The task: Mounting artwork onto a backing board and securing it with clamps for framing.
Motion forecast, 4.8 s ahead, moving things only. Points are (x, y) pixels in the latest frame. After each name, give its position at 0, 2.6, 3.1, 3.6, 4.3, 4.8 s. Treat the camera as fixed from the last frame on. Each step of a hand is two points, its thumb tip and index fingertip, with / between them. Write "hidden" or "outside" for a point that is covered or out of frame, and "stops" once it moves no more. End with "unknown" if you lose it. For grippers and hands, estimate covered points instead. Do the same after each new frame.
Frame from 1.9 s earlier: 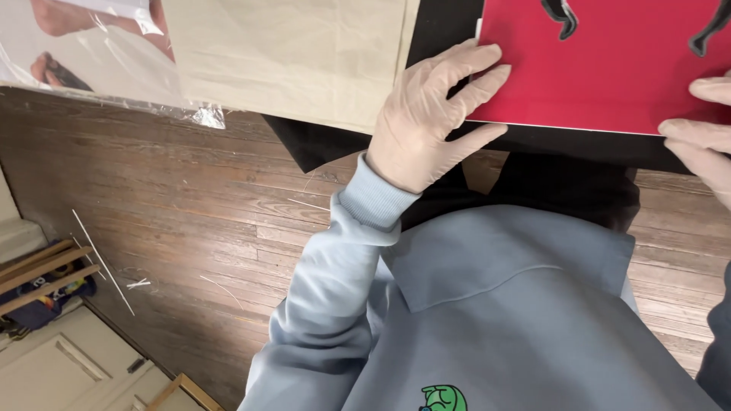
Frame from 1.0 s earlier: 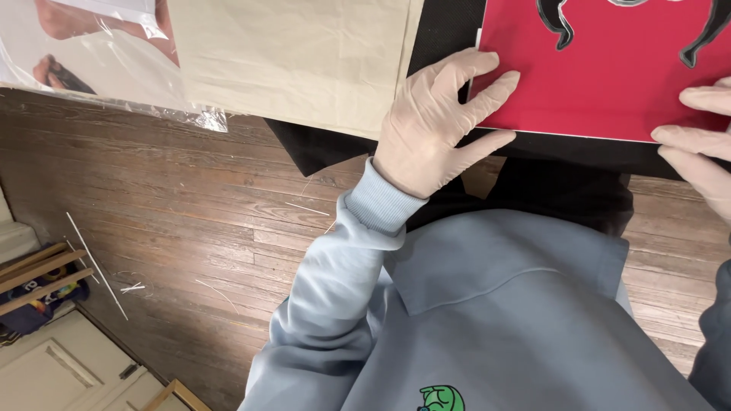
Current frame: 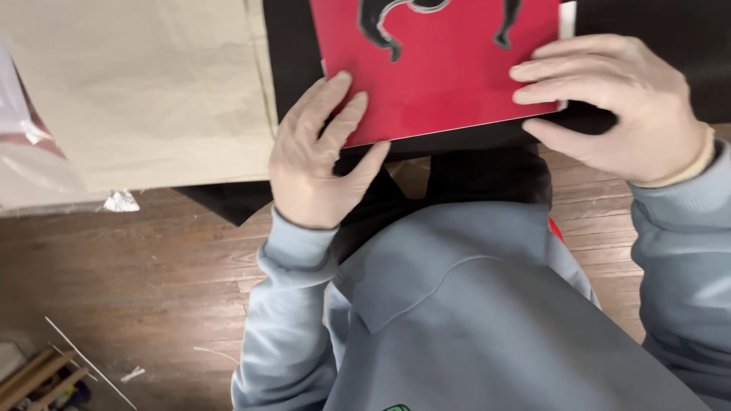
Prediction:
red artwork print with black figure: (440, 51) (459, 39) (405, 20) (491, 39) (448, 14) (445, 22)
left hand: (386, 142)/(363, 96) (351, 155)/(351, 111) (355, 161)/(347, 114) (355, 166)/(349, 122) (448, 130)/(472, 101) (458, 118)/(476, 108)
right hand: (528, 118)/(527, 93) (571, 135)/(564, 137) unknown

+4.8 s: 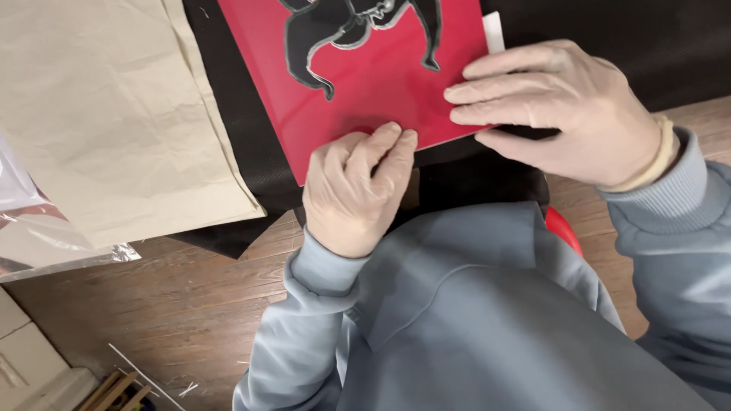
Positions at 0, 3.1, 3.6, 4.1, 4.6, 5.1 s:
red artwork print with black figure: (360, 51) (347, 163) (335, 163) (385, 132) (408, 113) (403, 113)
left hand: (396, 138)/(405, 130) (322, 171)/(322, 141) (340, 182)/(324, 146) (345, 183)/(328, 147) (351, 174)/(341, 142) (343, 173)/(335, 139)

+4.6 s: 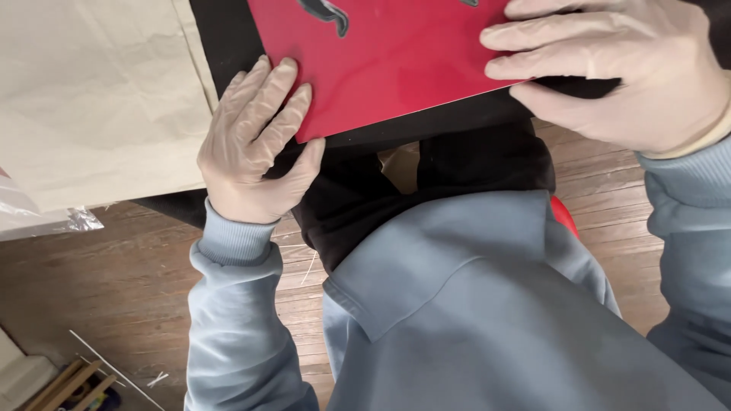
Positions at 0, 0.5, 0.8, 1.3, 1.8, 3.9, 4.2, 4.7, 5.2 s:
red artwork print with black figure: (388, 48) (382, 48) (385, 46) (379, 37) outside outside stops
white rectangular board: hidden hidden hidden hidden hidden hidden outside (351, 26) (365, 55)
left hand: (322, 138)/(311, 95) (313, 137)/(304, 92) (316, 139)/(304, 94) (317, 140)/(299, 91) (317, 143)/(301, 83) (386, 156)/(381, 76) (381, 153)/(376, 77) (413, 148)/(392, 70) (421, 145)/(399, 79)
right hand: (520, 69)/(512, 62) (514, 68)/(503, 65) (503, 72)/(494, 69) (490, 78)/(482, 69) (486, 87)/(475, 74) unknown

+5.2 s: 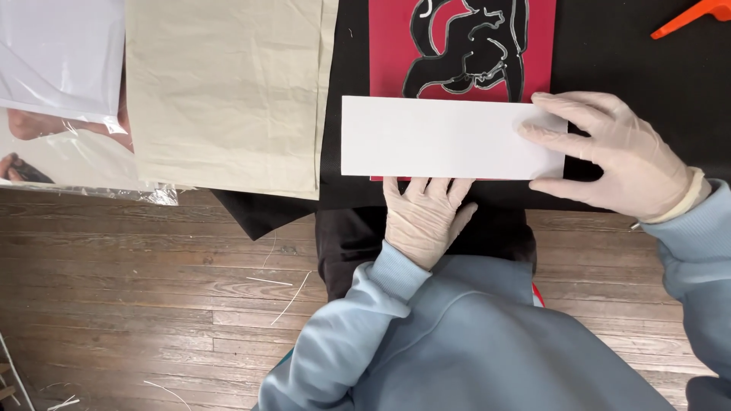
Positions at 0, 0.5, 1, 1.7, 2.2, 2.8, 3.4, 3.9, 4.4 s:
white rectangular board: (453, 138) (454, 144) (456, 145) (462, 149) (461, 149) (475, 148) (478, 148) (473, 143) (471, 149)
left hand: (471, 208)/(472, 159) (472, 205)/(460, 168) (453, 201)/(455, 180) (432, 191)/(449, 178) (423, 200)/(431, 165) (385, 188)/(402, 136) (386, 186)/(401, 139) (374, 184)/(407, 128) (411, 191)/(406, 132)

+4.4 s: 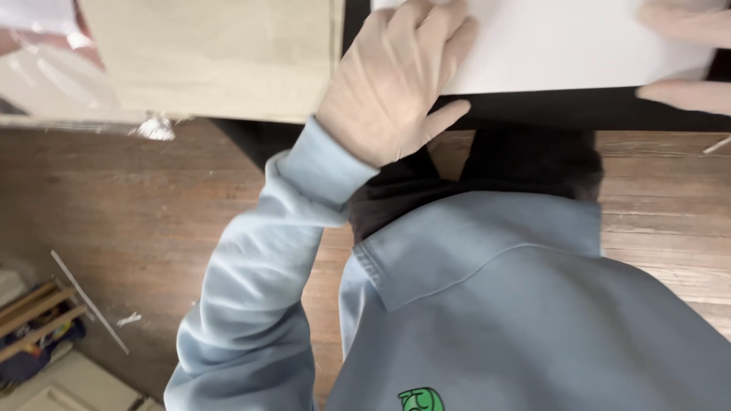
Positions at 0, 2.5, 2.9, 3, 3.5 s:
white rectangular board: (543, 40) (572, 69) stops
orange spring clamp: hidden hidden outside (728, 210) (708, 183)
left hand: (464, 103)/(469, 4) (559, 96)/(543, 82) (560, 116)/(579, 75) (567, 92)/(582, 60) (599, 63)/(581, 65)

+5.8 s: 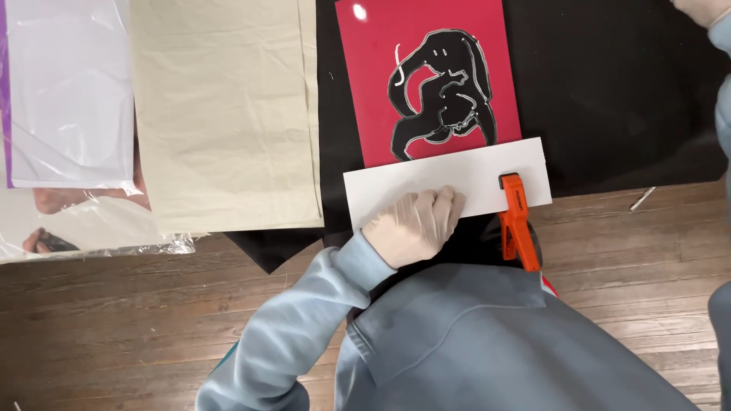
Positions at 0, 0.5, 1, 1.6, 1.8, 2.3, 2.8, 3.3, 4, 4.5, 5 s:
orange spring clamp: hidden (653, 32) (653, 32) (653, 32) (653, 32) (693, 16) (389, 279) (410, 252) (410, 210) (414, 209) (425, 214)
left hand: (444, 202)/(446, 189) (440, 201)/(447, 184) (444, 200)/(438, 184) (448, 212)/(449, 189) (568, 96)/(571, 44) (661, 50)/(636, 9) (408, 306)/(409, 289) (428, 276)/(415, 277) (436, 233)/(424, 234) (430, 223)/(421, 224) (393, 221)/(393, 206)

